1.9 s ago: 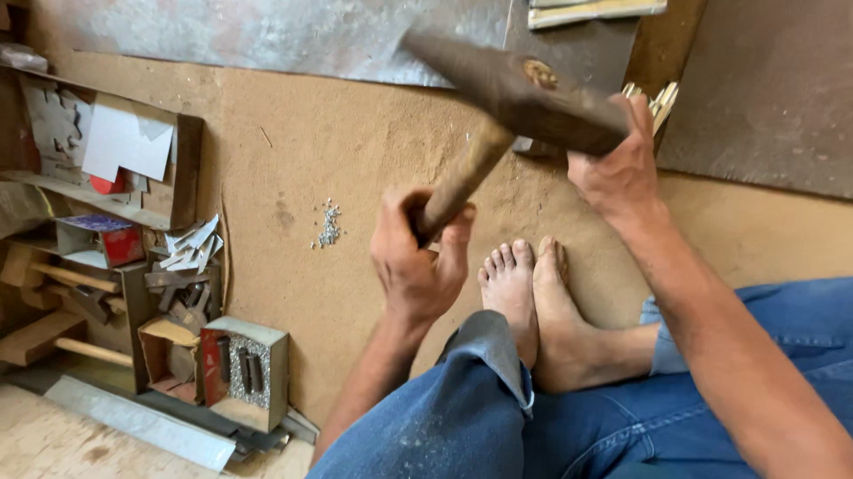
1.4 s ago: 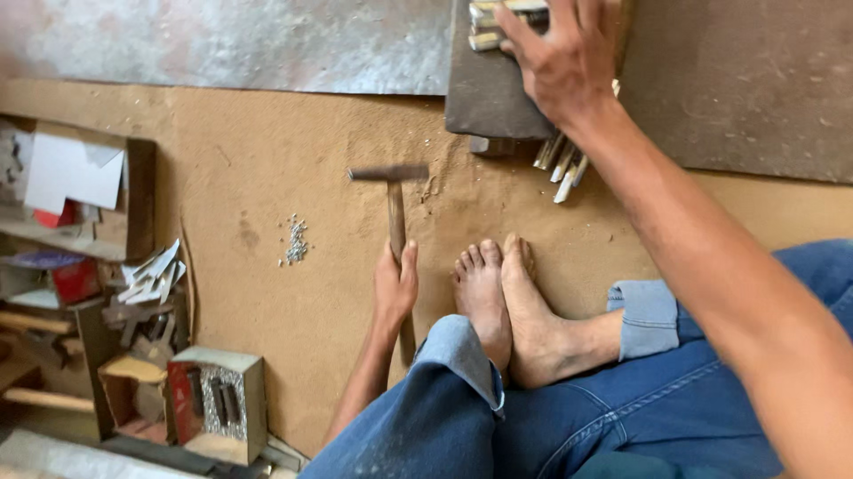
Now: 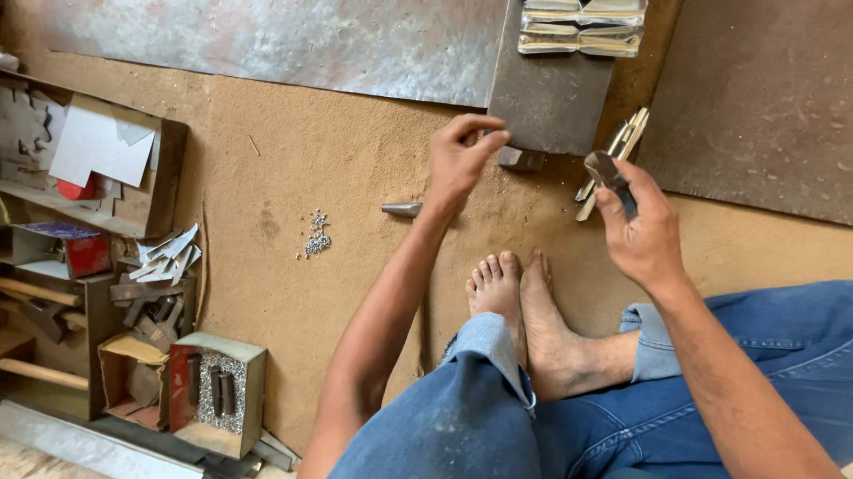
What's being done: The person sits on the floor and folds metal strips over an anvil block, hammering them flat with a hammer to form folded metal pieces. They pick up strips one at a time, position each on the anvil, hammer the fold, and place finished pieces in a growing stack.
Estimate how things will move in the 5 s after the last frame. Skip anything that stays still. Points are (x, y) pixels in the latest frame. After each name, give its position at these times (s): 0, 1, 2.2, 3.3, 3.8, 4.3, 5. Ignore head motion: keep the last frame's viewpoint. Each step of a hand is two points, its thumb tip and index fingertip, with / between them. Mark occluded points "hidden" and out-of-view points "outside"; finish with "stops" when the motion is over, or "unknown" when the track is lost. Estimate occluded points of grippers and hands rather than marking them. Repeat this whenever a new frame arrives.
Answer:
wooden-handled hammer: (425, 282) (461, 217) (419, 241) (428, 270) (420, 236) (466, 213) (506, 153)
folded metal piece: (613, 184) (564, 138) (553, 122) (586, 145) (551, 135) (567, 140) (550, 135)
left hand: (499, 141)/(495, 130) (461, 247)/(445, 242) (420, 254)/(411, 254) (510, 141)/(497, 141) (431, 232)/(405, 224) (461, 241)/(444, 235) (460, 226)/(438, 215)
right hand: (601, 193)/(606, 164) (541, 151)/(538, 120) (542, 139)/(560, 94) (582, 156)/(586, 128) (544, 147)/(548, 122) (542, 149)/(542, 125) (562, 150)/(557, 133)

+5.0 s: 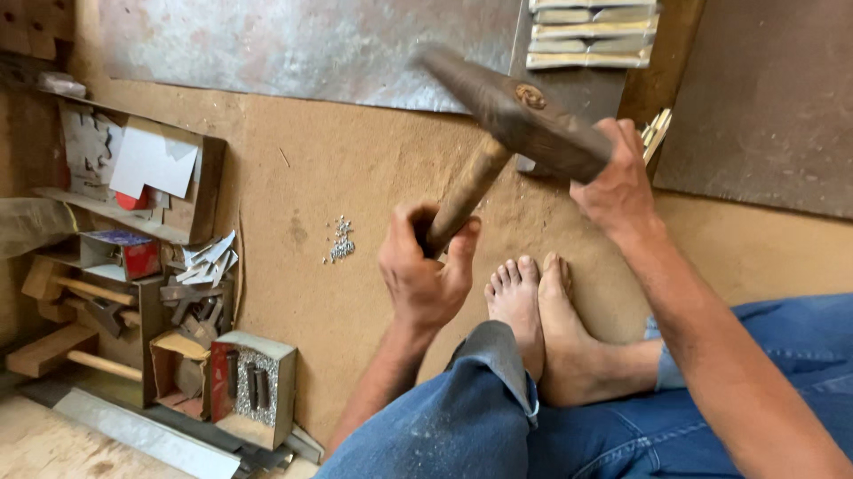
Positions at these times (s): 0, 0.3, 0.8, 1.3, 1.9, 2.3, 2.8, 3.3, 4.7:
wooden-handled hammer: (473, 180) (446, 189) (423, 240) (423, 240) (423, 240) (433, 250) (488, 193) (481, 197) (436, 259)
folded metal piece: hidden hidden hidden (593, 235) (597, 141) (573, 140) (566, 146) hidden (611, 187)
left hand: (474, 232)/(453, 222) (458, 203)/(446, 199) (417, 257)/(419, 249) (493, 202)/(497, 193) (464, 250)/(436, 236) (449, 283)/(441, 287) (484, 247)/(464, 243) (475, 254)/(446, 238) (371, 203)/(369, 199)
right hand: (582, 155)/(576, 138) (554, 150)/(549, 124) (648, 147)/(642, 136) (604, 230)/(597, 220) (600, 139)/(597, 126) (578, 136)/(580, 132) (569, 140)/(572, 136) (570, 146)/(577, 139) (594, 198)/(611, 166)

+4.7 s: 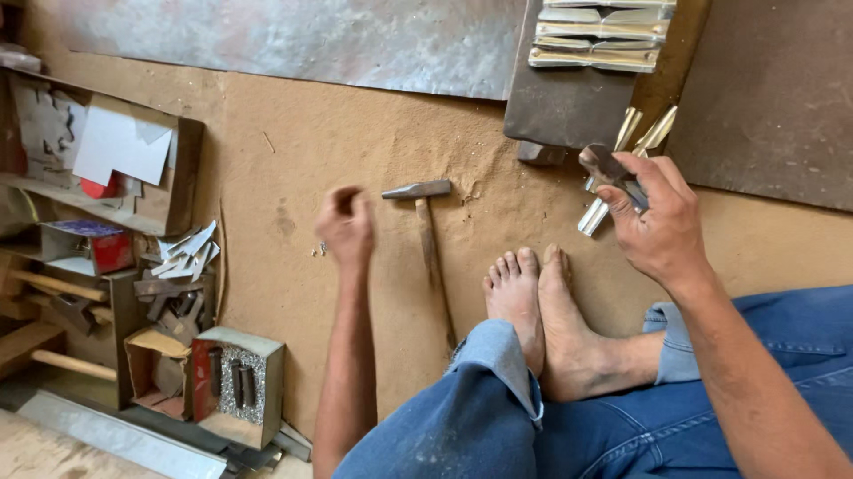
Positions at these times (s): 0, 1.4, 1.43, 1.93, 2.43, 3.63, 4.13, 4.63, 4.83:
wooden-handled hammer: (429, 250) (495, 214) (497, 226) (500, 214) (446, 257) (446, 257) (433, 262) (474, 216) (486, 178)
folded metal piece: (616, 177) (592, 136) (587, 134) (562, 128) (574, 22) hidden hidden hidden hidden
folded metal piece: hidden hidden hidden hidden hidden (639, 200) (572, 130) (571, 135) (562, 132)
left hand: (362, 192)/(359, 187) (488, 240)/(466, 230) (490, 242)/(467, 232) (480, 220)/(462, 208) (390, 255)/(379, 254) (525, 121)/(521, 115) (441, 270)/(421, 271) (471, 245)/(456, 231) (478, 220)/(462, 219)
right hand: (598, 188)/(615, 155) (567, 144)/(567, 122) (569, 144)/(567, 124) (561, 149)/(564, 136) (604, 45)/(608, 29) (645, 181)/(636, 163) (573, 149)/(566, 129) (567, 149)/(557, 135) (568, 144)/(554, 133)

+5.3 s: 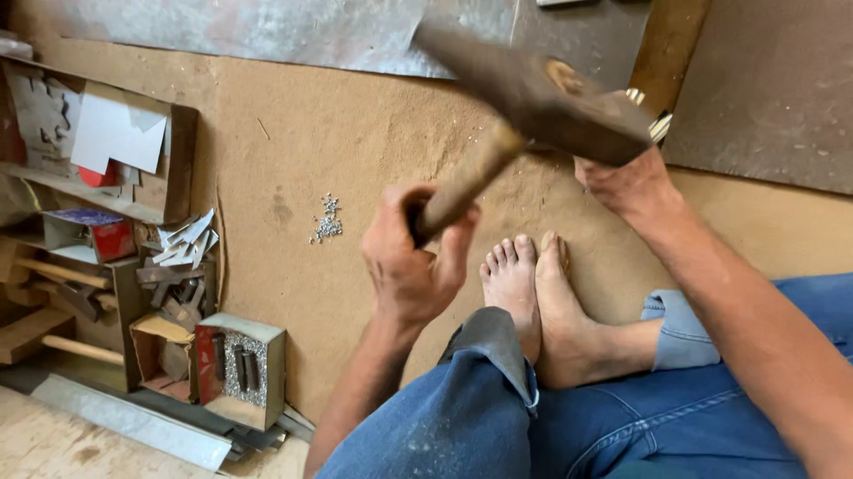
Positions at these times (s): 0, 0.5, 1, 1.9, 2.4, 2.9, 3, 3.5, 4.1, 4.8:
wooden-handled hammer: (473, 170) (428, 230) (428, 234) (412, 238) (487, 163) (476, 167) (493, 217) (488, 201) (484, 156) (431, 245)
folded metal piece: (572, 99) (583, 83) (577, 125) (571, 105) (572, 111) (566, 109) (565, 109) (584, 112) (561, 112) hidden
left hand: (472, 220)/(445, 202) (437, 237)/(426, 236) (478, 192)/(477, 193) (422, 254)/(417, 265) (476, 214)/(457, 214) (464, 216)/(435, 207) (483, 253)/(466, 241) (485, 221)/(469, 216) (471, 195)/(459, 184) (439, 214)/(438, 209)
right hand: (581, 134)/(563, 121) (572, 110)/(595, 98) (595, 126)/(582, 102) (566, 120)/(571, 90) (564, 127)/(561, 96) (566, 138)/(572, 103) (565, 134)/(564, 98) (562, 126)/(557, 95) (559, 130)/(556, 98) (642, 179)/(629, 162)

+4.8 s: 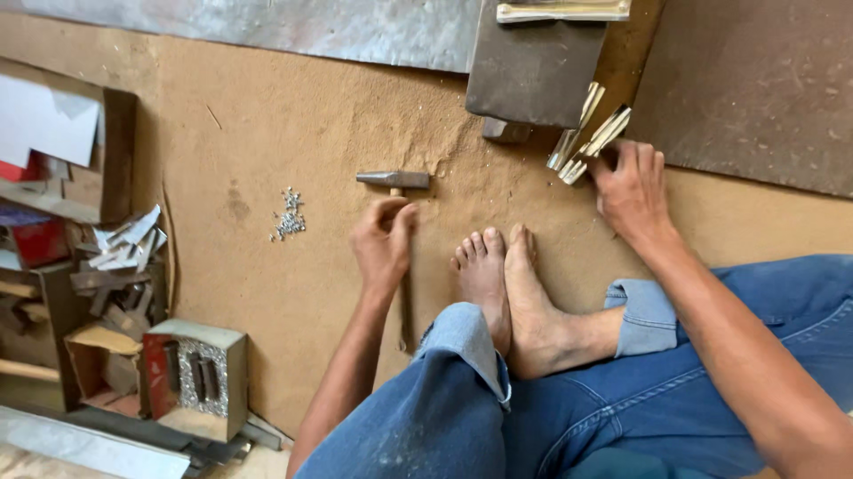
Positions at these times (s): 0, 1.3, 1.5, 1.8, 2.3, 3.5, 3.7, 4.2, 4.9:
wooden-handled hammer: (400, 239) (409, 229) (452, 183) (451, 174) (465, 221) (393, 240) (393, 240) (393, 240) (453, 177)
folded metal piece: hidden (540, 98) (550, 105) (543, 106) (516, 96) (572, 124) (584, 126) (528, 99) (538, 103)
left hand: (408, 208)/(406, 203) (415, 257)/(405, 252) (441, 230)/(422, 221) (444, 219)/(425, 214) (452, 232)/(427, 214) (302, 198)/(292, 199) (441, 138)/(431, 139) (403, 230)/(382, 231) (444, 223)/(429, 217)
right hand: (603, 171)/(591, 154) (536, 118)/(539, 85) (535, 121)/(535, 86) (534, 122)/(527, 83) (534, 125)/(537, 100) (559, 143)/(573, 104) (575, 136)/(587, 104) (526, 115)/(532, 83) (529, 119)/(527, 87)

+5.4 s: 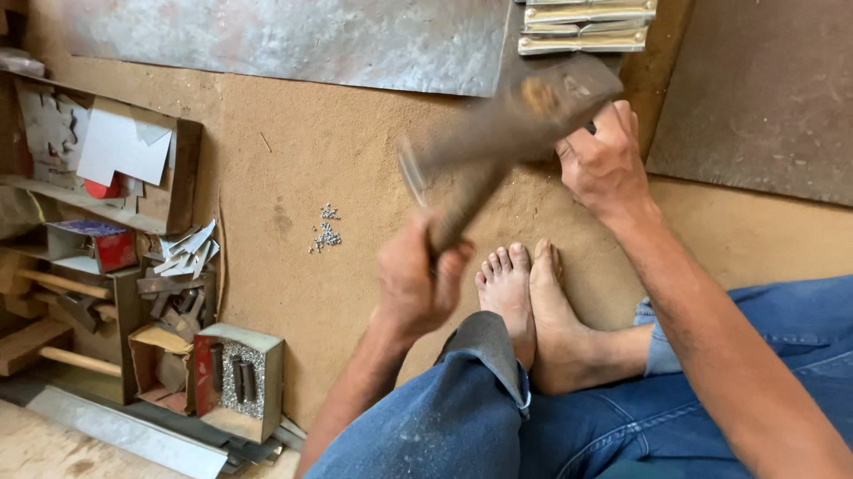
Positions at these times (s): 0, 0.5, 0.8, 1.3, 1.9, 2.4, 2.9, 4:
wooden-handled hammer: (469, 193) (429, 250) (439, 264) (439, 264) (439, 264) (430, 255) (480, 182) (424, 240)
folded metal piece: (565, 68) outside hidden hidden hidden hidden hidden hidden
folded metal piece: (597, 148) (597, 148) (597, 148) (643, 168) (593, 124) (558, 119) (566, 123) (570, 127)
left hand: (457, 236)/(443, 221) (431, 264)/(420, 261) (339, 228)/(322, 229) (337, 231)/(336, 226) (531, 127)/(515, 107) (435, 269)/(431, 276) (479, 218)/(464, 216) (425, 254)/(415, 255)
right hand: (554, 143)/(553, 131) (601, 19)/outside (662, 89)/(666, 83) (633, 179)/(654, 157) (595, 138)/(605, 105) (557, 135)/(561, 105) (556, 141)/(552, 108) (560, 134)/(587, 74)

